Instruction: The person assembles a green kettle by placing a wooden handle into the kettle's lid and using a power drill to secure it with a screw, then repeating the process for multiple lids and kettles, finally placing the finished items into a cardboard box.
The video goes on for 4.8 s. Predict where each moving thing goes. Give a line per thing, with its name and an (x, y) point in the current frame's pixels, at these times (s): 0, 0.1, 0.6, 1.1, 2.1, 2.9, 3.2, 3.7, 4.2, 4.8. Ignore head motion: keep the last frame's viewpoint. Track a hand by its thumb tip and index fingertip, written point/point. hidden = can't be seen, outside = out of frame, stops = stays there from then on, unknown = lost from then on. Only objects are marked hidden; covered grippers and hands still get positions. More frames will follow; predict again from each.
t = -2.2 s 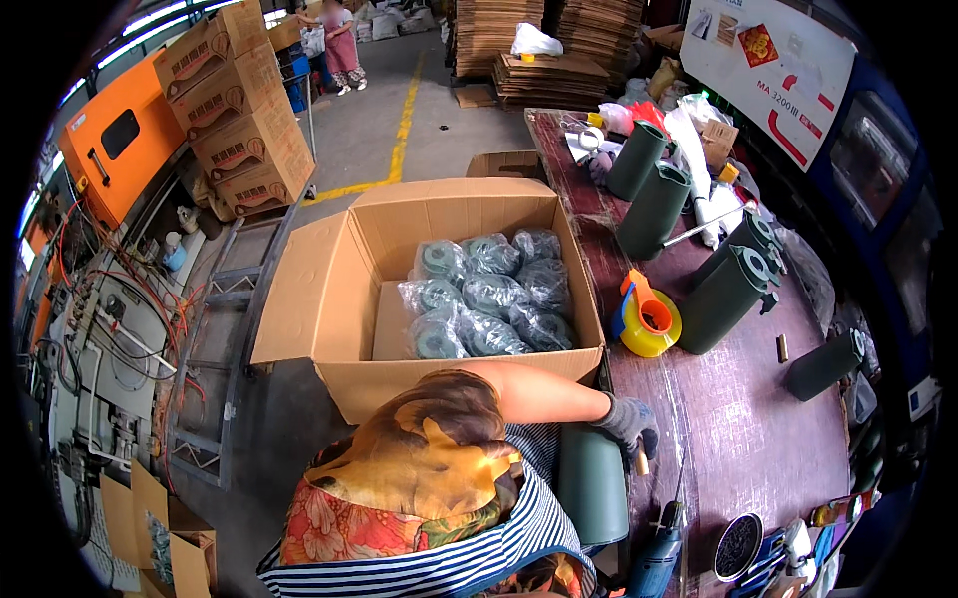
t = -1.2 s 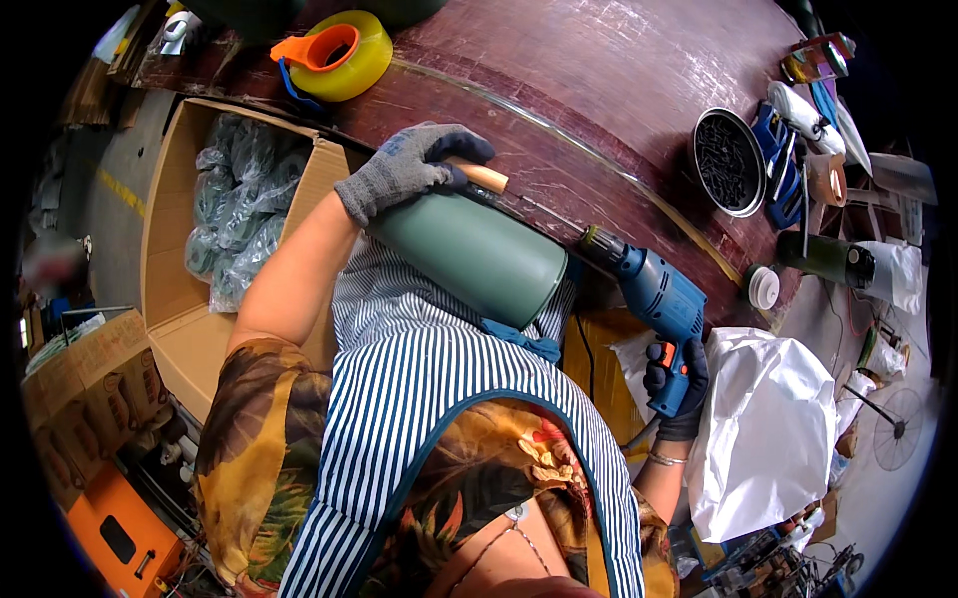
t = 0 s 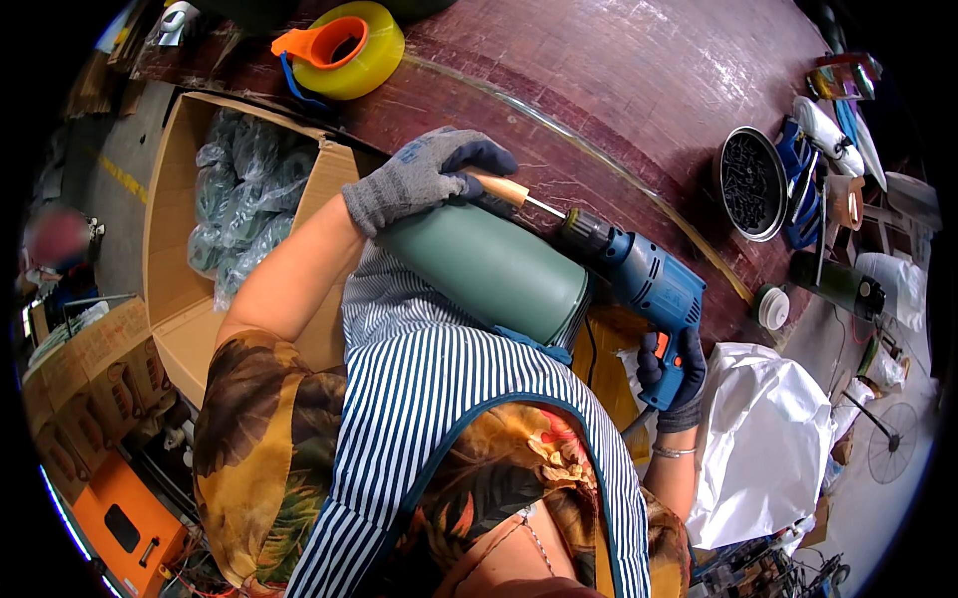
green kettle: (486, 269) (485, 269) (483, 270) (486, 259) (430, 296) (472, 289) (492, 283) (498, 274) (505, 255) (506, 253)
left hand: (472, 191)/(504, 163) (473, 191)/(505, 164) (470, 189)/(502, 164) (474, 195)/(505, 143) (418, 148)/(448, 134) (479, 214)/(490, 172) (489, 187)/(505, 156) (486, 202)/(511, 162) (484, 203)/(505, 164) (481, 196)/(502, 162)
right hand: (690, 327)/(658, 320) (692, 335)/(659, 323) (695, 325)/(653, 310) (693, 331)/(655, 318) (494, 239)/(501, 180) (654, 255)/(693, 215) (651, 342)/(687, 324) (681, 337)/(645, 325) (685, 337)/(641, 330) (687, 328)/(643, 317)

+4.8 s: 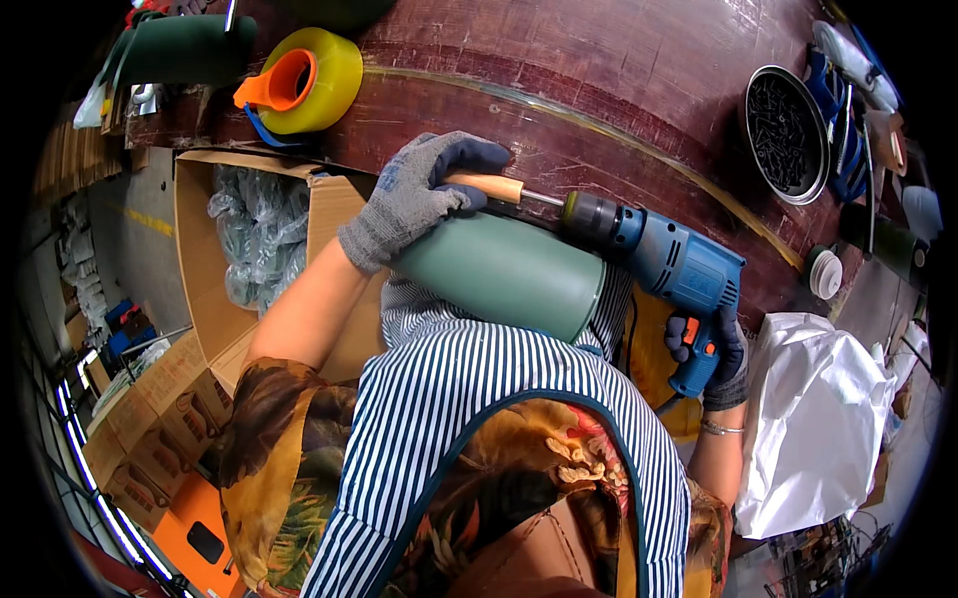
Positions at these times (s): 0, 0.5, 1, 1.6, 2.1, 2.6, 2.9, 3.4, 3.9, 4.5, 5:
green kettle: (501, 274) (499, 275) (520, 296) (509, 272) (432, 39) (331, 563) stops
blue power drill: (683, 265) (682, 267) (739, 200) (749, 215) stops
clear plastic bag: hidden hidden hidden hidden hidden (834, 534) (778, 475) (512, 280) (331, 314) (495, 466) (512, 443)
left hand: (479, 202)/(495, 159) (477, 205)/(494, 162) (477, 259)/(468, 227) (459, 271)/(449, 235) (542, 78)/(532, 61) (770, 515)/(862, 493) (820, 445)/(866, 366) (353, 272)/(529, 139) (256, 304)/(267, 174) (509, 534)/(536, 565) (530, 419)/(544, 381)
right hand: (729, 309)/(683, 297) (731, 312)/(691, 299) (736, 251)/(728, 230) (747, 450)/(784, 435) (817, 411)/(820, 405) (817, 551)/(826, 566) unknown

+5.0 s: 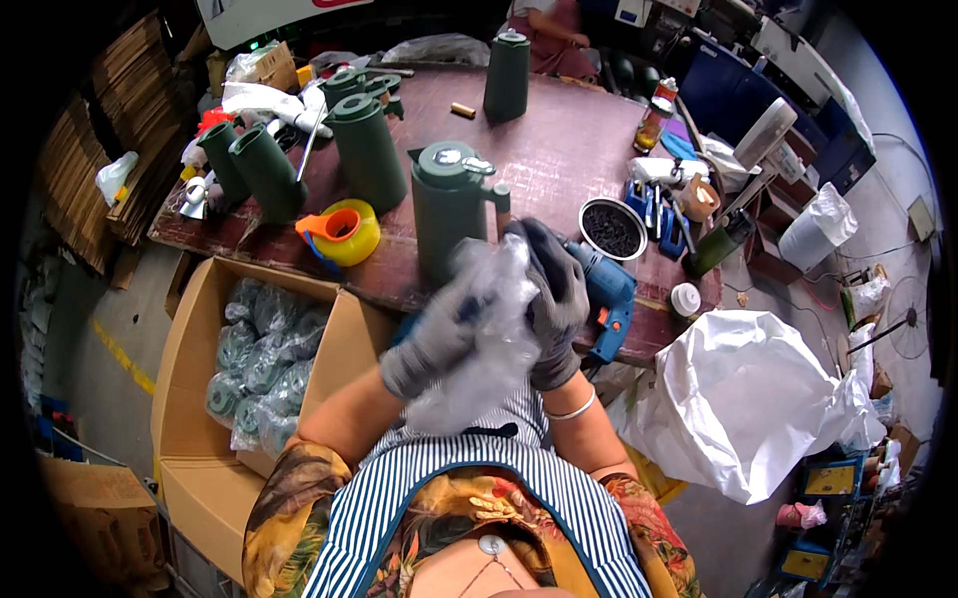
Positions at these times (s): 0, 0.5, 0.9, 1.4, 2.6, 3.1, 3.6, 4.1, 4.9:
green kettle: (451, 206) (451, 206) (451, 206) (472, 252) (286, 474) hidden hidden hidden hidden
clear plastic bag: (486, 329) (482, 341) (417, 210) (475, 239) (287, 474) hidden hidden hidden hidden
green kettle: (506, 78) (506, 78) (506, 78) (506, 78) (506, 78) (506, 78) (506, 86) (482, 118) (471, 345)
wooden handle: (463, 111) (463, 111) (463, 111) (463, 111) (463, 111) (463, 111) hidden hidden (453, 291)
left hand: (493, 306)/(493, 268) (377, 304)/(422, 274) (383, 187)/(388, 172) (401, 200)/(393, 171) (319, 467)/(314, 465) (289, 354)/(281, 330) (532, 53)/(505, 25) (492, 91)/(480, 61) (427, 300)/(410, 262)
right hand: (516, 278)/(524, 234) (571, 327)/(558, 270) (511, 236)/(506, 179) (496, 293)/(510, 275) (438, 327)/(427, 323) (507, 300)/(515, 276) (509, 313)/(515, 291) (514, 307)/(519, 283) (511, 377)/(552, 333)

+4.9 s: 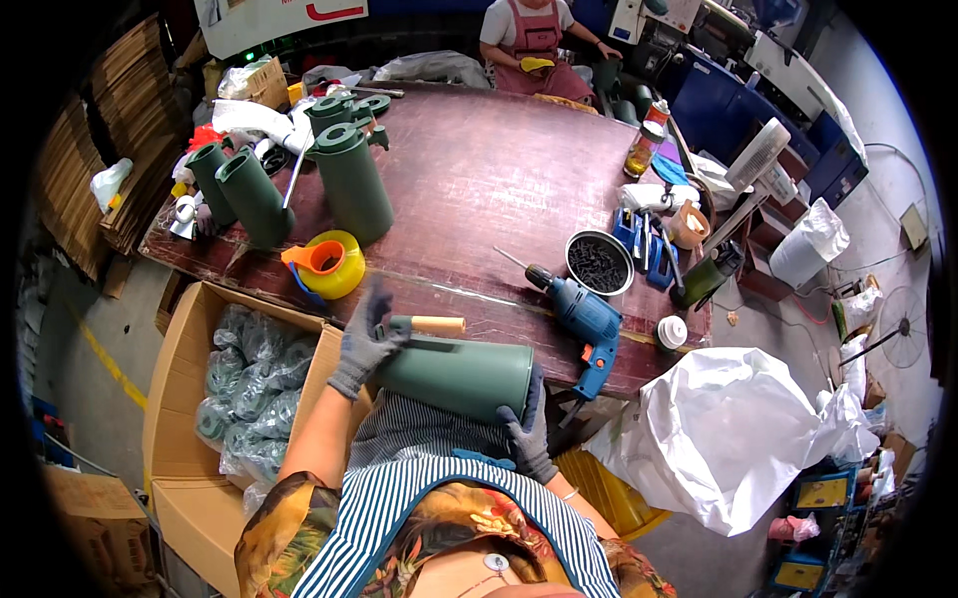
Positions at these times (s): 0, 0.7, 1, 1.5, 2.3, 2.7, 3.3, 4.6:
blue power drill: (585, 315) (587, 330) (582, 346) (583, 348) (586, 341) (592, 358) (588, 360) (597, 385)
green kettle: (457, 377) (446, 395) stops
wooden handle: (439, 324) (449, 336) (457, 333) (457, 333) (457, 333) (457, 333) (457, 333) (445, 335)
black screw: hidden hidden hidden hidden hidden hidden (466, 292) (469, 349)
left hand: (412, 334)/(395, 295) (434, 341)/(446, 319) (554, 265)/(558, 238) (594, 275)/(595, 261) (461, 250)/(467, 245) (446, 298)/(449, 282) (458, 299)/(464, 293) (423, 348)/(438, 323)
right hand: (495, 412)/(537, 368) (579, 394)/(631, 366) (571, 405)/(611, 388) (572, 403)/(611, 387) (587, 402)/(606, 383) (603, 418)/(608, 409) (600, 428)/(598, 419) (638, 403)/(613, 411)

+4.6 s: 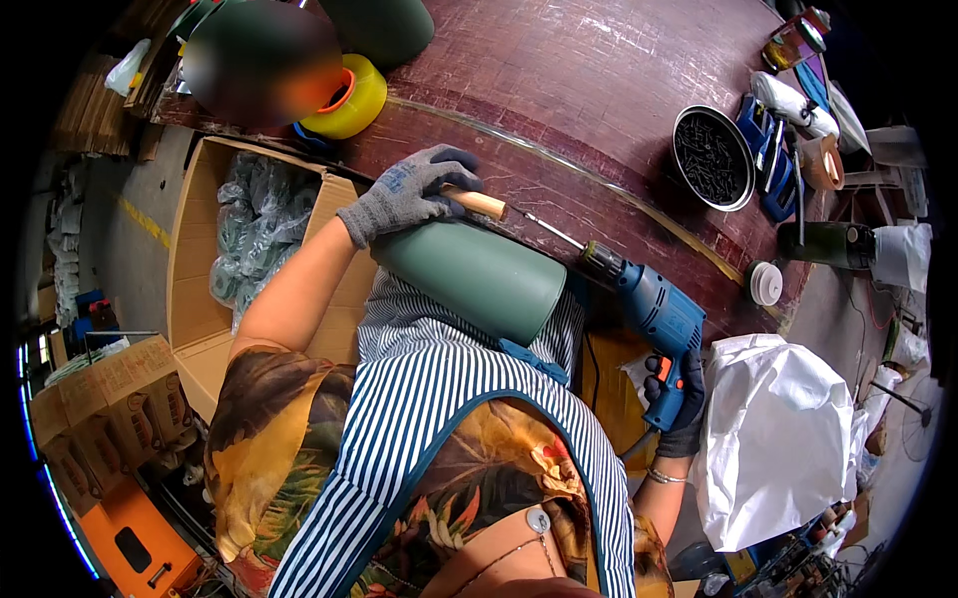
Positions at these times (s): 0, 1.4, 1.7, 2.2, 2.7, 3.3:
blue power drill: (660, 309) (637, 287) (636, 288) (667, 285) (693, 248) (693, 248)
green kettle: (472, 278) (472, 266) (474, 264) (476, 282) (471, 146) (614, 285)
wooden handle: (477, 202) (479, 195) (480, 195) (459, 218) (517, 233) (679, 288)
left hand: (449, 210)/(474, 179) (460, 213)/(478, 193) (459, 213)/(477, 193) (431, 233)/(446, 201) (527, 137)/(554, 126) (649, 432)/(712, 429)
right hand: (698, 351)/(667, 345) (683, 317)/(643, 321) (680, 325)/(642, 325) (689, 340)/(664, 320) (756, 400)/(767, 398) (809, 488)/(817, 465)

